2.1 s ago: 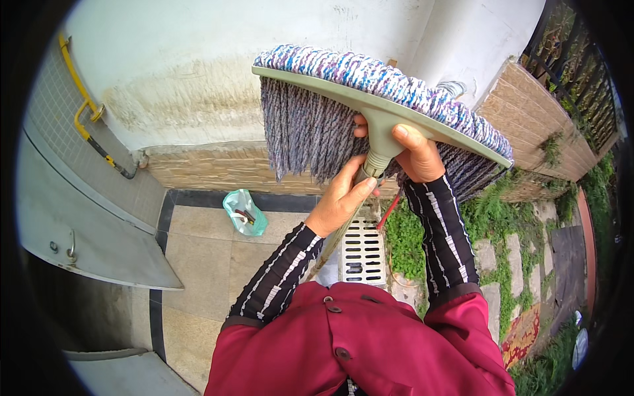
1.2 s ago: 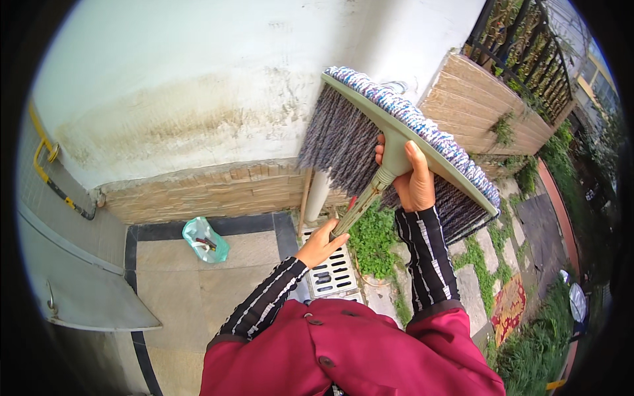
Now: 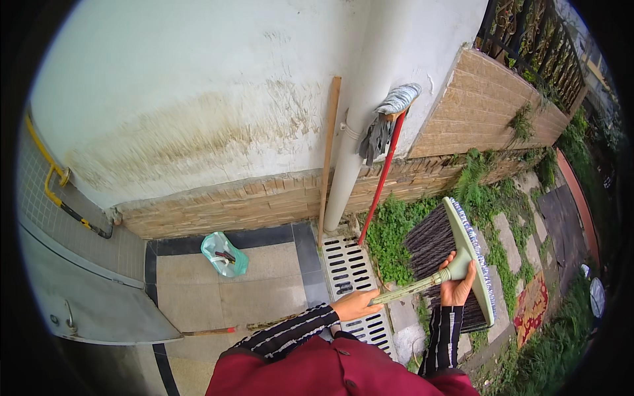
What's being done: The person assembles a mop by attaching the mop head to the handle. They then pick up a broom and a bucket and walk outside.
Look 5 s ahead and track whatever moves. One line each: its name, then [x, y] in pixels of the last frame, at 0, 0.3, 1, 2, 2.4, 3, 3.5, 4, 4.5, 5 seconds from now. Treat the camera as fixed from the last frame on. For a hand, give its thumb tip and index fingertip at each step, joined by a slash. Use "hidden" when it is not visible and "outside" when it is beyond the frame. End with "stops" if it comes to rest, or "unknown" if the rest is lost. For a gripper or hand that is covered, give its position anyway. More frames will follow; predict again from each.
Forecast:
string mop with pale green handle: [442, 276] [441, 278] [462, 270] [453, 239] [457, 242] [454, 242] [456, 248] stops
plain wooden pole: [328, 158] [328, 158] [328, 158] [328, 158] [320, 161] [415, 236] [411, 256] [414, 262] [413, 265] [404, 253]
left hand: [381, 307]/[374, 300] [383, 308]/[374, 302] [412, 305]/[413, 312] [335, 162]/[335, 162] [326, 120]/[320, 120] [426, 230]/[426, 223] [422, 249]/[412, 253] [423, 261]/[416, 254] [423, 263]/[415, 256] [417, 249]/[411, 243]
right hand: [475, 260]/[463, 249] [475, 266]/[463, 251] [485, 257]/[468, 246] [468, 230]/[456, 227] [473, 233]/[460, 227] [470, 236]/[456, 229] [474, 241]/[459, 233] [475, 245]/[461, 238] stops

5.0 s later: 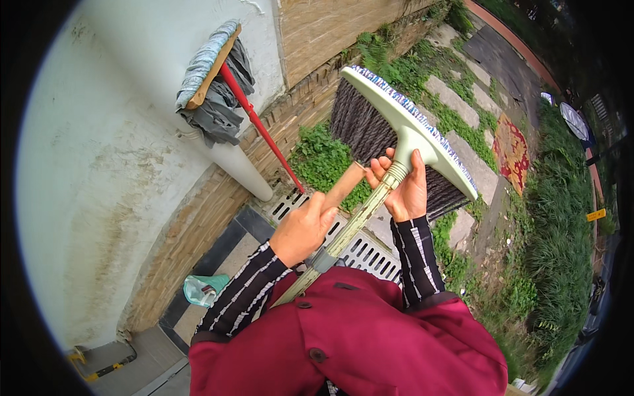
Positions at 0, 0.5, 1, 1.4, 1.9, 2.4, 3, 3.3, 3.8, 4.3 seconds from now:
string mop with pale green handle: [395, 174] [397, 172] [391, 168] [389, 168] [387, 169] [385, 170] [393, 182] [397, 183] [401, 186] [394, 177]
plain wooden pole: [335, 196] [200, 215] [196, 175] [199, 165] stops
left hand: [332, 211]/[321, 206] [168, 188]/[170, 185] [158, 153]/[162, 153] [158, 128]/[162, 131] [168, 145]/[156, 135] [343, 231]/[351, 223] [345, 233]/[341, 242] [351, 234]/[346, 243] [356, 235]/[351, 245] [370, 220]/[359, 216]
right hand: [419, 153]/[392, 152] [422, 147]/[395, 144] [417, 144]/[389, 141] [416, 144]/[388, 140] [415, 144]/[385, 141] [412, 146]/[384, 147] [431, 151]/[408, 135] [425, 155]/[412, 139] [432, 161]/[416, 139] [429, 144]/[409, 135]

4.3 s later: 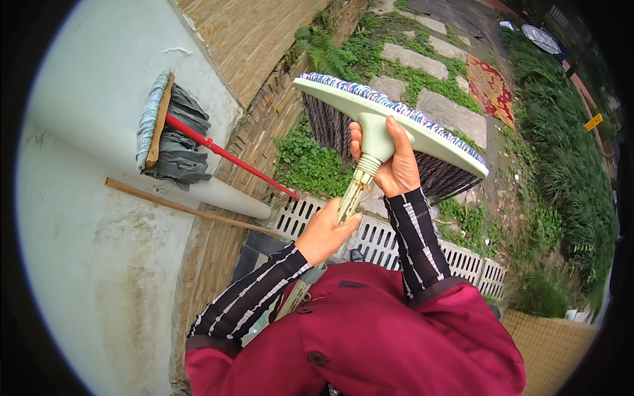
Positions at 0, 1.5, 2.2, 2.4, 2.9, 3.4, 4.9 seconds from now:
string mop with pale green handle: [368, 166] [366, 179] [362, 165] [359, 164] [360, 164] [366, 177] [363, 203]
left hand: [359, 218]/[348, 216] [367, 232]/[353, 235] [348, 205]/[353, 221] [346, 204]/[353, 210] [354, 204]/[350, 211] [359, 214]/[345, 212] [365, 236]/[357, 238]
right hand: [391, 119]/[368, 117] [395, 139]/[355, 132] [392, 137]/[357, 133] [382, 135]/[355, 135] [377, 129]/[359, 131] [389, 133]/[367, 137] [375, 177]/[358, 161]

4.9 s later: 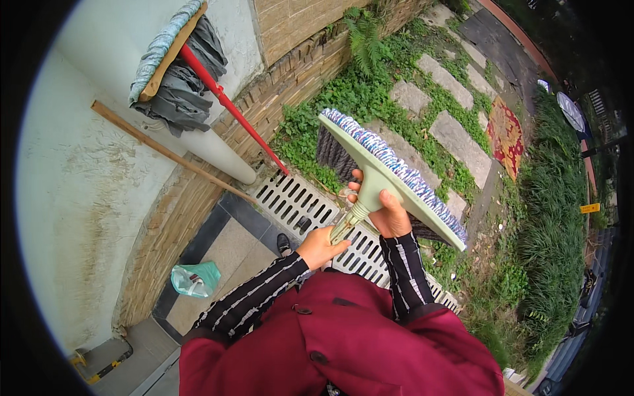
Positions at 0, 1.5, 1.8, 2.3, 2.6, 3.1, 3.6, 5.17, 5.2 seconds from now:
string mop with pale green handle: [359, 212] [382, 205] [389, 201] [388, 208] [382, 210] [384, 213] [387, 213] [387, 204] [387, 204]
left hand: [348, 244]/[338, 242] [341, 243]/[349, 251] [347, 237]/[347, 252] [353, 243]/[341, 250] [349, 244]/[339, 243] [349, 245]/[336, 244] [350, 243]/[336, 240] [352, 238]/[340, 234] [352, 238]/[340, 234]
right hand: [384, 193]/[368, 166] [442, 178]/[404, 158] [443, 178]/[402, 161] [417, 192]/[397, 189] [392, 211]/[385, 204] [383, 223]/[382, 210] [383, 220]/[384, 207] [381, 217]/[387, 199] [382, 217]/[387, 199]

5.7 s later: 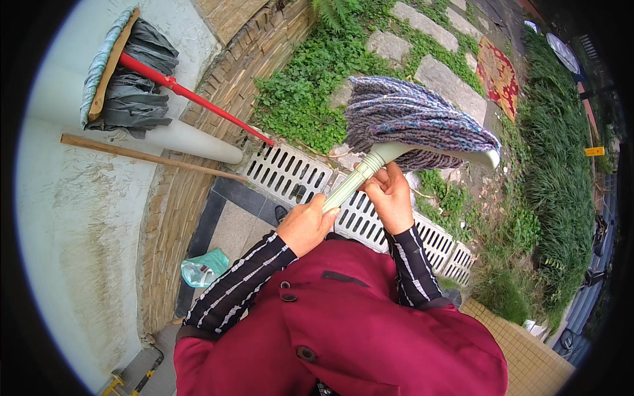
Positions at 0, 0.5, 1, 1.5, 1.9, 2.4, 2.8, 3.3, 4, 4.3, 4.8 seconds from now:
string mop with pale green handle: [369, 165] [370, 165] [371, 173] [368, 178] [368, 179] [382, 168] [377, 168] [378, 161] [358, 159] stops
left hand: [335, 210]/[322, 208] [334, 211]/[321, 208] [336, 218]/[320, 213] [335, 223]/[319, 218] [334, 224]/[318, 220] [220, 232]/[225, 221] [234, 287]/[227, 269] [248, 287]/[241, 268] [244, 300]/[230, 285] [244, 303]/[232, 288] [250, 319]/[231, 303]
right hand: [369, 182]/[370, 158] [381, 166]/[374, 157] [389, 142]/[379, 142] [388, 147]/[378, 146] [385, 151]/[382, 146] [404, 142]/[393, 139] [412, 130]/[399, 126] [414, 114]/[398, 117] [386, 106]/[374, 116] [375, 112]/[370, 120] [385, 108]/[362, 120]

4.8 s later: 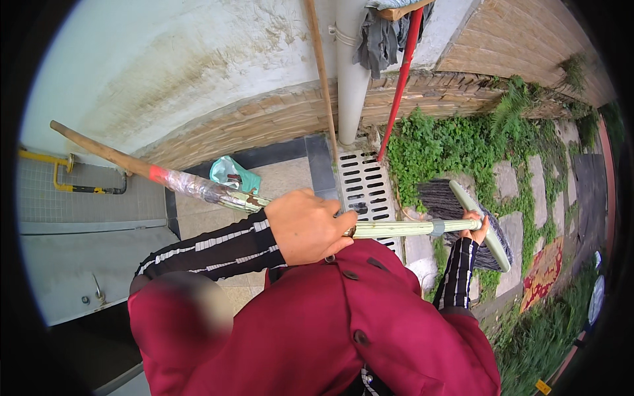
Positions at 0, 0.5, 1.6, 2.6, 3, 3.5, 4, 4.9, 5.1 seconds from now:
string mop with pale green handle: [468, 225] [482, 223] [486, 219] [466, 214] [468, 215] [474, 221] [507, 226] [529, 239] [531, 244]
left hand: [344, 245]/[345, 220] [335, 237]/[331, 217] [416, 230]/[413, 211] [449, 225]/[444, 208] [455, 227]/[451, 210] [456, 236]/[452, 215] [384, 238]/[385, 217] [332, 216]/[334, 194] [334, 216]/[329, 199]
right hand: [487, 214]/[466, 207] [498, 219]/[482, 203] [512, 217]/[505, 194] [493, 208]/[482, 190] [493, 209]/[485, 192] [505, 216]/[495, 192] [542, 222]/[530, 203] [566, 241]/[557, 218] [566, 245]/[557, 224]

